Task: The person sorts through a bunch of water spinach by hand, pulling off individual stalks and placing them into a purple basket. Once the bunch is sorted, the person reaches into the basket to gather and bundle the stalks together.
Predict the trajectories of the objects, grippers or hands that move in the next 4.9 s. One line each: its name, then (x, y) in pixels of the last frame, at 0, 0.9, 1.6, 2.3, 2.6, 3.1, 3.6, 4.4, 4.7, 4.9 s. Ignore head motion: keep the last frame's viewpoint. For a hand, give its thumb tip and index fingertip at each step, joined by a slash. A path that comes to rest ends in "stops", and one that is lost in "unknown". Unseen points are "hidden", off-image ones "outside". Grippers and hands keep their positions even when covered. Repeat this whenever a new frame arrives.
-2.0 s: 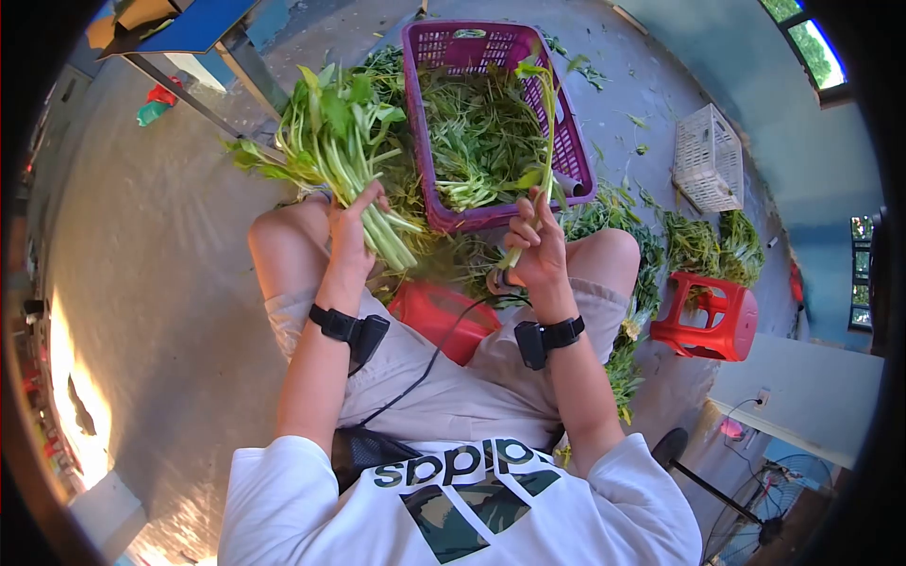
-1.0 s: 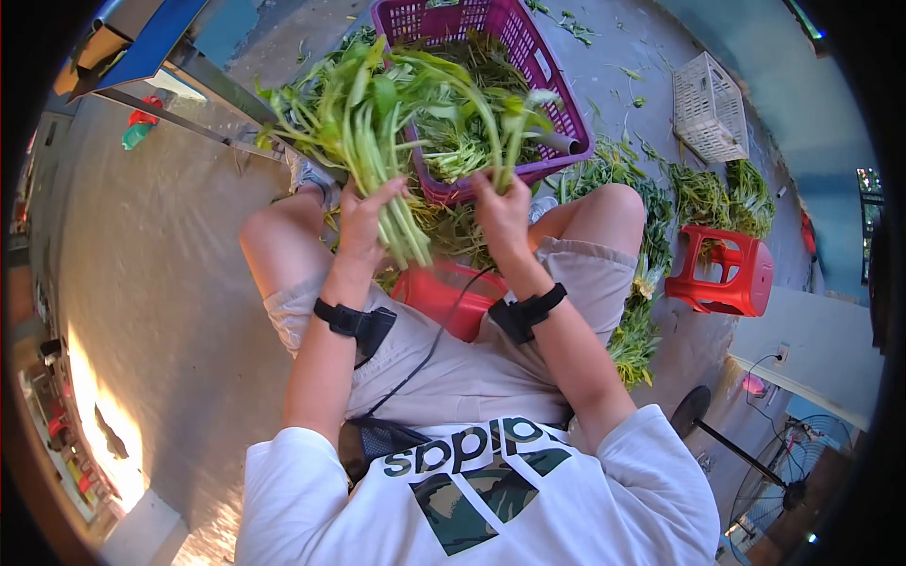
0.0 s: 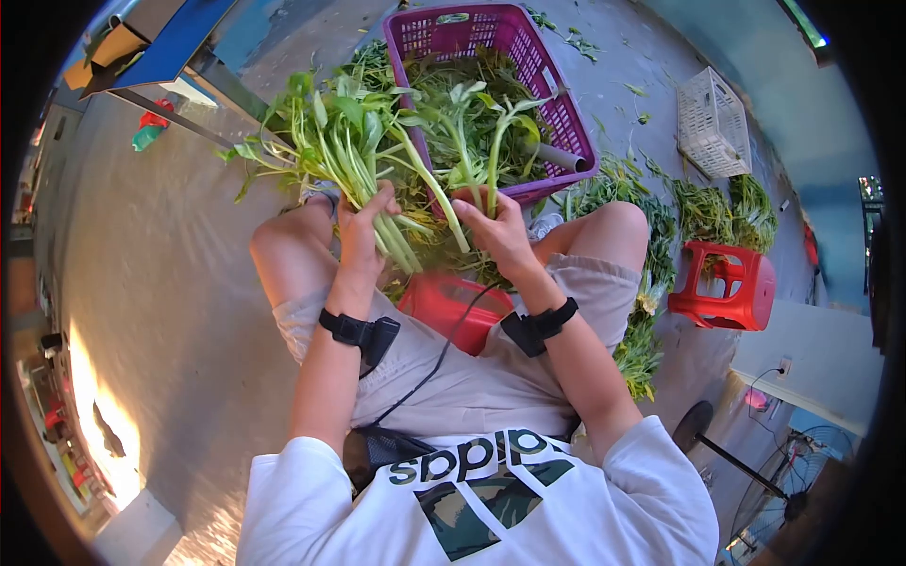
large bunch of water spinach: (344, 156) (303, 168) (392, 157) (398, 153) (403, 156) (413, 156) (356, 154) (311, 148) (328, 144) (391, 140)
small bunch of water spinach stalks: (478, 158) (523, 166) (497, 160) (504, 151) (495, 152) (492, 154) (503, 156) (433, 222) (486, 159) (471, 171)
left hand: (388, 188)/(381, 180) (345, 183)/(337, 178) (446, 213)/(432, 197) (439, 221)/(428, 197) (438, 226)/(427, 202) (438, 231)/(432, 208) (397, 208)/(386, 185) (372, 195)/(354, 178) (389, 198)/(372, 180) (437, 220)/(424, 196)
right hand: (458, 203)/(457, 204) (527, 179)/(509, 173) (475, 192)/(461, 188) (473, 187)/(471, 184) (467, 193)/(464, 193) (462, 200)/(463, 197) (481, 205)/(478, 203) (454, 250)/(466, 264) (460, 208)/(461, 216) (435, 211)/(440, 208)

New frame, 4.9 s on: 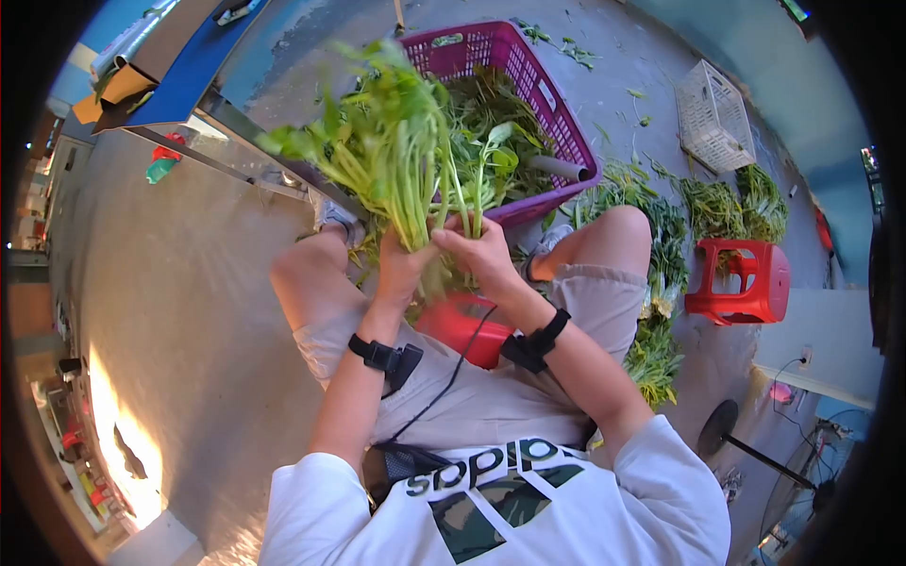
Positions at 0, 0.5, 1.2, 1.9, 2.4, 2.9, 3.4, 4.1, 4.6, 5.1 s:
large bunch of water spinach: (394, 167) (386, 182) (354, 178) (346, 182) (366, 177) (357, 188) (344, 178) (409, 181) (387, 176) (381, 177)
small bunch of water spinach stalks: (471, 191) (524, 182) (548, 171) (469, 198) (458, 206) (468, 198) (466, 194) (483, 190) (447, 207) (460, 199)
left hand: (442, 240)/(429, 218) (420, 232)/(418, 210) (380, 223)/(378, 209) (405, 210)/(384, 198) (420, 219)/(403, 202) (386, 211)/(384, 199) (400, 210)/(384, 199) (450, 236)/(440, 212) (432, 222)/(417, 203) (415, 212)/(409, 199)
right hand: (439, 231)/(445, 228) (514, 202)/(511, 201) (523, 195)/(520, 194) (453, 237)/(451, 228) (441, 244)/(443, 241) (451, 241)/(448, 242) (451, 242)/(452, 244) (458, 226)/(465, 230) (432, 265)/(438, 253) (448, 245)/(458, 243)

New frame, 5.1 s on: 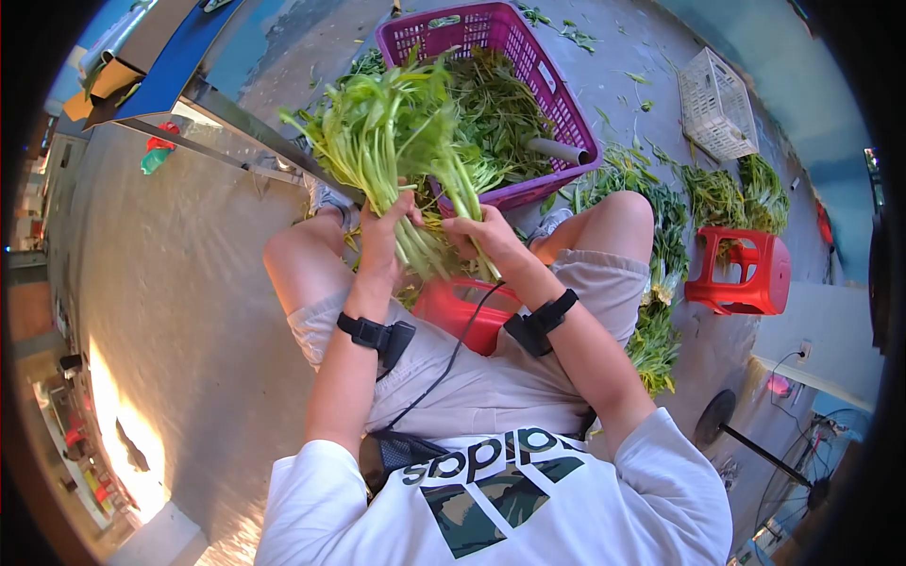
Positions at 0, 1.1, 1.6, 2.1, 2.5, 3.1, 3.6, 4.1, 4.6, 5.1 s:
large bunch of water spinach: (374, 158) (324, 174) (354, 160) (376, 158) (389, 158) (405, 160) (420, 163) (382, 160) (323, 165) (412, 161)
small bunch of water spinach stalks: (456, 181) (553, 147) (463, 169) (447, 178) (449, 177) (488, 156) (477, 160) (500, 152) (483, 187) (508, 159)
left hand: (409, 194)/(403, 181) (364, 192)/(353, 189) (399, 192)/(390, 184) (428, 206)/(416, 188) (436, 212)/(425, 191) (442, 220)/(431, 202) (445, 225)/(433, 209) (422, 210)/(409, 190) (371, 201)/(352, 181) (449, 223)/(438, 206)
right hand: (444, 228)/(454, 226) (526, 166)/(521, 162) (441, 225)/(439, 216) (425, 249)/(428, 246) (428, 246)/(432, 245) (459, 203)/(456, 205) (456, 218)/(455, 219) (478, 203)/(478, 207) (468, 220)/(473, 236) (466, 194)/(471, 202)

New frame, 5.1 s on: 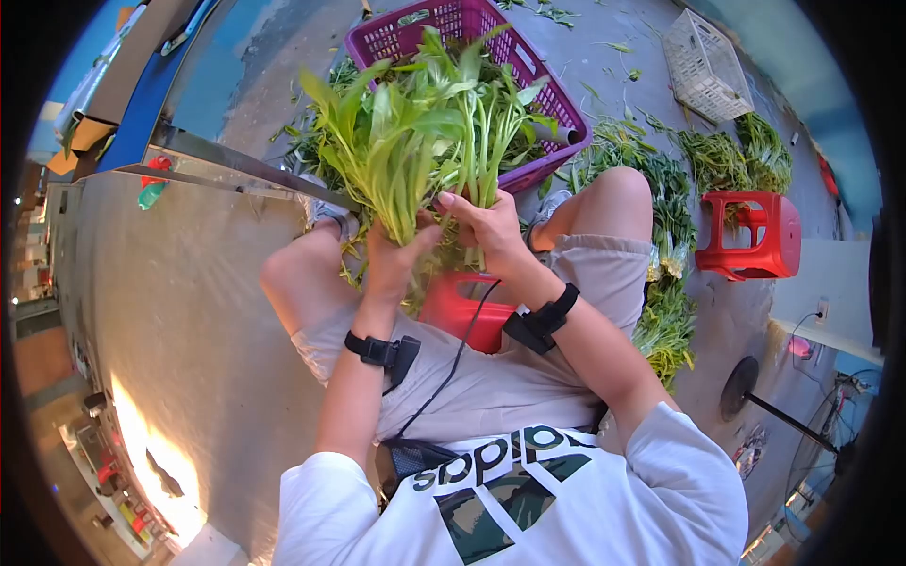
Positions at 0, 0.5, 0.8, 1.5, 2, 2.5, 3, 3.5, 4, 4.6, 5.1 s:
large bunch of water spinach: (386, 170) (347, 185) (351, 180) (361, 176) (309, 201) (331, 183) (369, 179) (351, 181) (318, 195) (327, 192) (387, 179)
small bunch of water spinach stalks: (484, 153) (436, 188) (436, 185) (437, 187) (493, 160) (499, 153) (441, 174) (452, 168) (505, 141) (513, 135) (479, 147)
left hand: (433, 228)/(419, 211) (401, 211)/(383, 198) (404, 218)/(389, 200) (410, 218)/(394, 200) (356, 210)/(344, 210) (366, 208)/(368, 195) (411, 211)/(403, 190) (406, 211)/(399, 197) (362, 202)/(358, 203) (376, 204)/(368, 199) (445, 228)/(436, 204)
right hand: (445, 195)/(452, 202) (418, 240)/(423, 240) (418, 237)/(425, 237) (422, 238)/(429, 240) (475, 182)/(464, 192) (476, 178)/(487, 182) (418, 239)/(424, 218) (435, 215)/(441, 211) (498, 166)/(495, 175) (504, 163)/(499, 164) (455, 190)/(456, 184)

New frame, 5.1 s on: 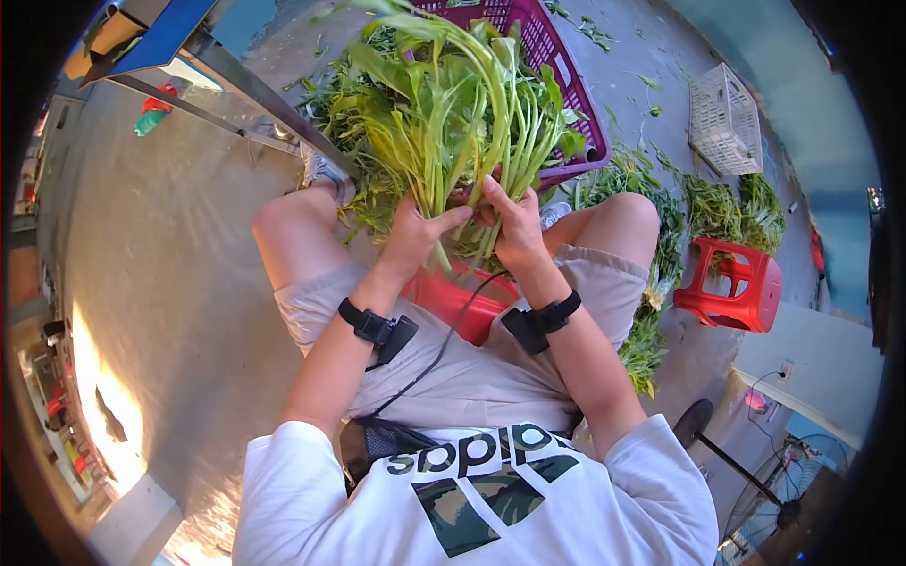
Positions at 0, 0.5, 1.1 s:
large bunch of water spinach: (422, 149) (399, 145) (430, 147)
small bunch of water spinach stalks: (521, 141) (542, 148) (533, 132)
left hand: (469, 212)/(465, 185) (447, 199)/(444, 184) (460, 224)/(453, 196)
right hand: (488, 177)/(487, 171) (518, 168)/(511, 179) (497, 170)/(495, 171)

